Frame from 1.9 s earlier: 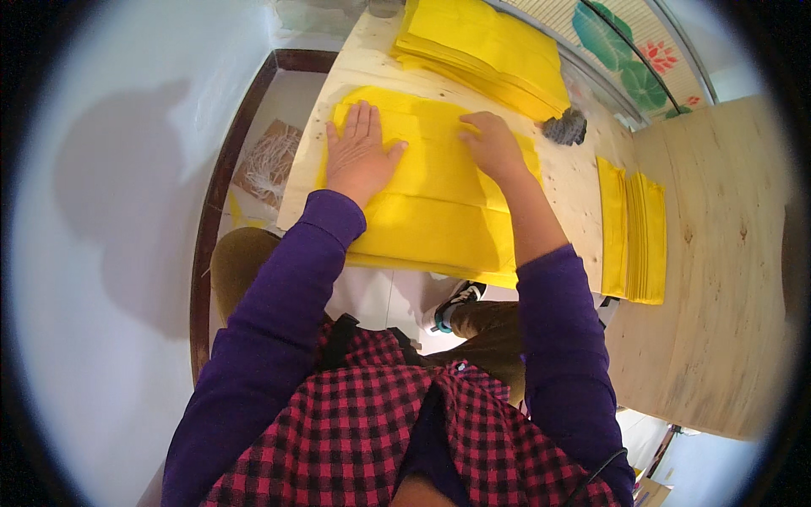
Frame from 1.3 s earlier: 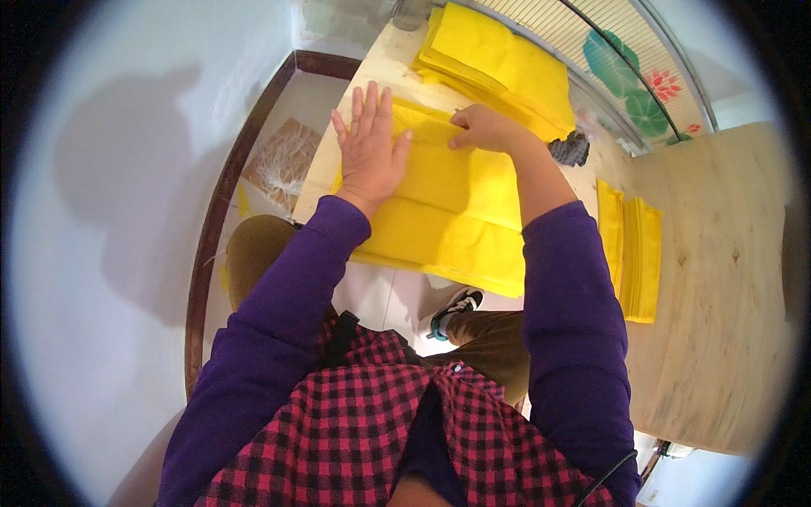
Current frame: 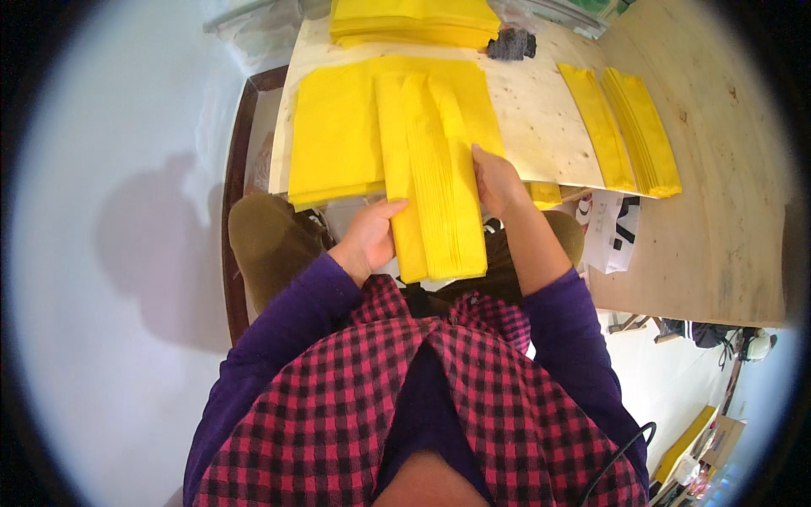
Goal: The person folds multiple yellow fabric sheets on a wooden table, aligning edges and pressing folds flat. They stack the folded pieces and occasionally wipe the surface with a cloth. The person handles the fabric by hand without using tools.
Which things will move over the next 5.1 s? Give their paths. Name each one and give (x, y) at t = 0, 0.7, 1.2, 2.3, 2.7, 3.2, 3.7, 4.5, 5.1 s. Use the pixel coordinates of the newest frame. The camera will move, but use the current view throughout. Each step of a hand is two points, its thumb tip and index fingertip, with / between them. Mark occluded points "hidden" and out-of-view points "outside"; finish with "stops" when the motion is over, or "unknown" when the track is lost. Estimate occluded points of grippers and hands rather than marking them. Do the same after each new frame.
folded bundle of yellow fabric sheets: (431, 175) (425, 170) (421, 176) (421, 176) (420, 174) (415, 176) (414, 174) (468, 202) (578, 149)
left hand: (404, 197)/(417, 194) (388, 175)/(383, 158) (452, 148)/(457, 121) (449, 138)/(437, 117) (452, 131)/(436, 109) (440, 115)/(426, 89) (400, 88)/(389, 62) (417, 158)/(443, 159) (548, 89)/(552, 86)
right hand: (470, 146)/(456, 154) (457, 176)/(463, 156) (449, 183)/(462, 157) (448, 199)/(435, 203) (448, 200)/(435, 203) (445, 203)/(436, 207) (439, 225)/(426, 219) (515, 249)/(499, 235) (615, 221)/(611, 205)

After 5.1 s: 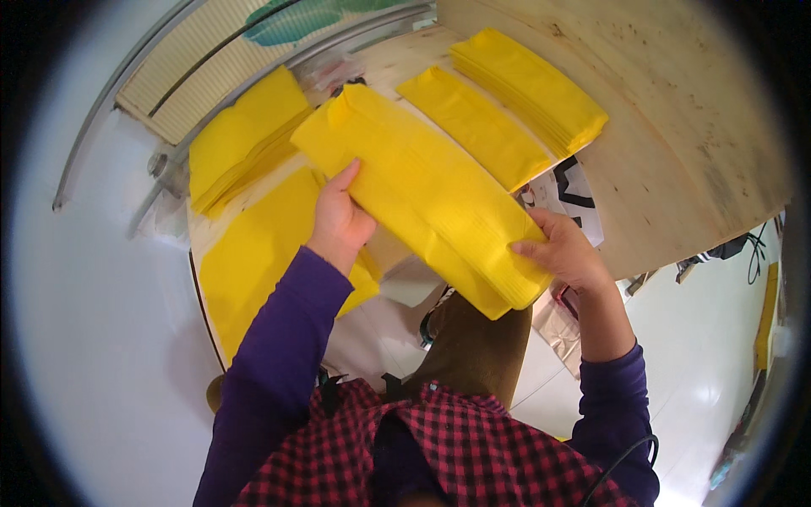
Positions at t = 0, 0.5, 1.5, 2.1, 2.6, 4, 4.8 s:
folded bundle of yellow fabric sheets: (424, 196) (478, 113) (471, 135) (473, 125) (477, 132) stops
left hand: (355, 159)/(367, 145) (429, 72)/(437, 70) (419, 97)/(420, 94) (437, 85)/(433, 69) (476, 105)/(471, 92) (442, 86)/(425, 71) (441, 87)/(426, 71)
right hand: (515, 246)/(508, 223) (534, 145)/(534, 132) (533, 140)/(530, 127) (525, 152)/(528, 136) (524, 156)/(527, 139) (459, 138)/(483, 111) (481, 146)/(513, 122)

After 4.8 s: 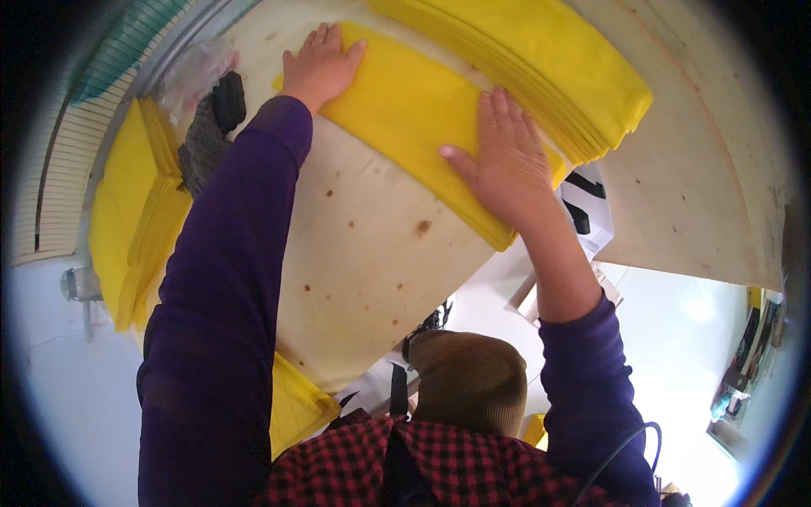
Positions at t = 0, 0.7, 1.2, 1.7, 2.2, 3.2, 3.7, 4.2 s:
folded bundle of yellow fabric sheets: (421, 117) (413, 115) (414, 126) (413, 110) (403, 101) stops
batch of yellow fabric sheets with an orange divider: (298, 403) (298, 403) (298, 403) (298, 403) (298, 403) (223, 392) stops
left hand: (359, 45)/(332, 24) (457, 103)/(447, 63) (369, 45)/(343, 23) (338, 55)/(308, 25) (194, 418)/(156, 387) (201, 413)/(186, 399) stops
right hand: (440, 147)/(491, 92) (469, 177)/(520, 119) (470, 178)/(522, 118) (467, 167)/(517, 114) (466, 159)/(507, 112) (308, 340)/(293, 314) stops

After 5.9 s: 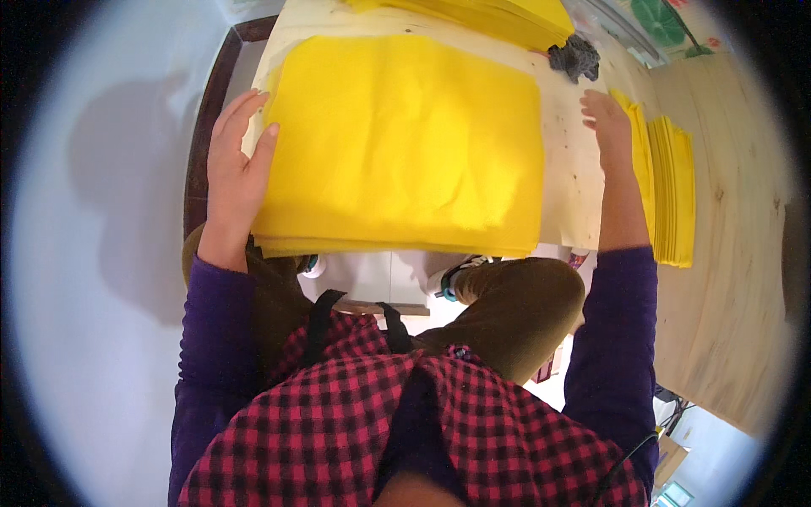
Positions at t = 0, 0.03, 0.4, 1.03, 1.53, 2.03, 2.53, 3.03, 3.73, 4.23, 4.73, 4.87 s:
left hand: (274, 129)/(267, 97) (275, 134)/(269, 106) (293, 149)/(294, 139) (295, 107)/(300, 90) (297, 125)/(302, 109) (293, 134)/(298, 122) (294, 151)/(299, 139) (287, 141)/(292, 127) (291, 136)/(294, 125) (275, 157)/(287, 131) (277, 181)/(291, 151) (276, 182)/(290, 153)
right hand: (590, 96)/(584, 94) (585, 107)/(578, 103) (519, 172)/(518, 158) (522, 142)/(524, 130) (522, 151)/(525, 139) (521, 167)/(524, 152) (511, 178)/(512, 168) (520, 165)/(521, 153) (519, 158)/(519, 148) (524, 170)/(530, 152) (525, 182)/(530, 160) (531, 181)/(534, 162)

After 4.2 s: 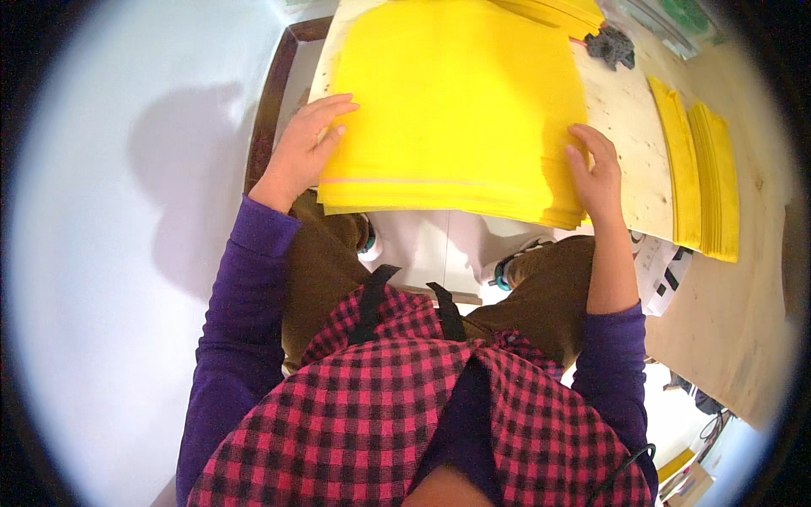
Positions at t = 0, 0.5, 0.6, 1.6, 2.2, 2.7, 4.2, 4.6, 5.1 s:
batch of yellow fabric sheets with an orange divider: (456, 101) (454, 99) (457, 99) (474, 101) (471, 103) (473, 103) (464, 91) (462, 91) (449, 90)
left hand: (339, 128)/(351, 105) (341, 150)/(354, 124) (340, 151)/(354, 125) (332, 150)/(347, 128) (331, 149)/(347, 125) (351, 161)/(367, 130) (367, 168)/(373, 130) (364, 152)/(370, 131) (367, 143)/(370, 130)
right hand: (571, 148)/(575, 131) (573, 160)/(575, 139) (578, 159)/(580, 140) (591, 163)/(586, 145) (566, 188)/(570, 160) (563, 191)/(566, 161) (574, 148)/(575, 138) (573, 154)/(575, 143) (499, 172)/(509, 135)

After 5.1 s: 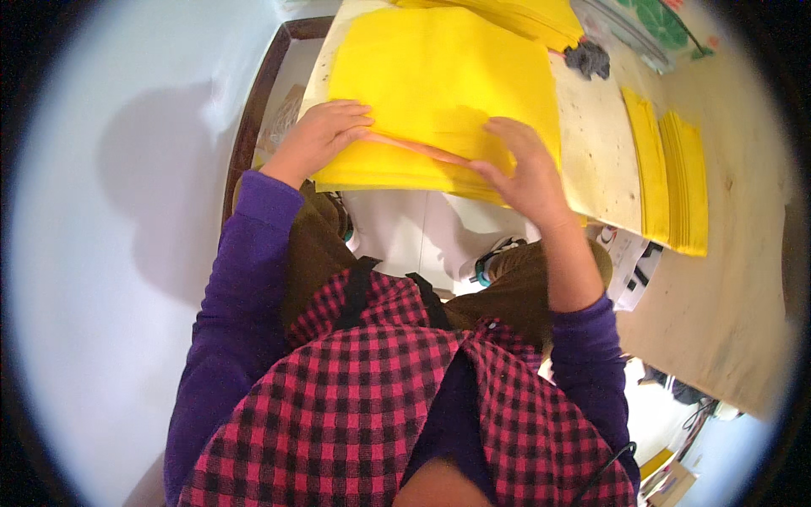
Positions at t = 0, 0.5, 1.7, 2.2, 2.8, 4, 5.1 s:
batch of yellow fabric sheets with an orange divider: (441, 86) (426, 80) (438, 78) (443, 77) (438, 78) (437, 79) (431, 68)
left hand: (361, 130)/(364, 119) (370, 132)/(375, 118) (351, 108)/(355, 102) (349, 103)/(349, 101) (349, 103)/(351, 100) (351, 105)/(353, 101) (355, 118)/(357, 99)
right hand: (482, 160)/(492, 128) (426, 141)/(422, 131) (533, 153)/(526, 143) (580, 150)/(581, 146) (449, 177)/(450, 163) (448, 169)/(452, 163) (457, 112)/(464, 113)

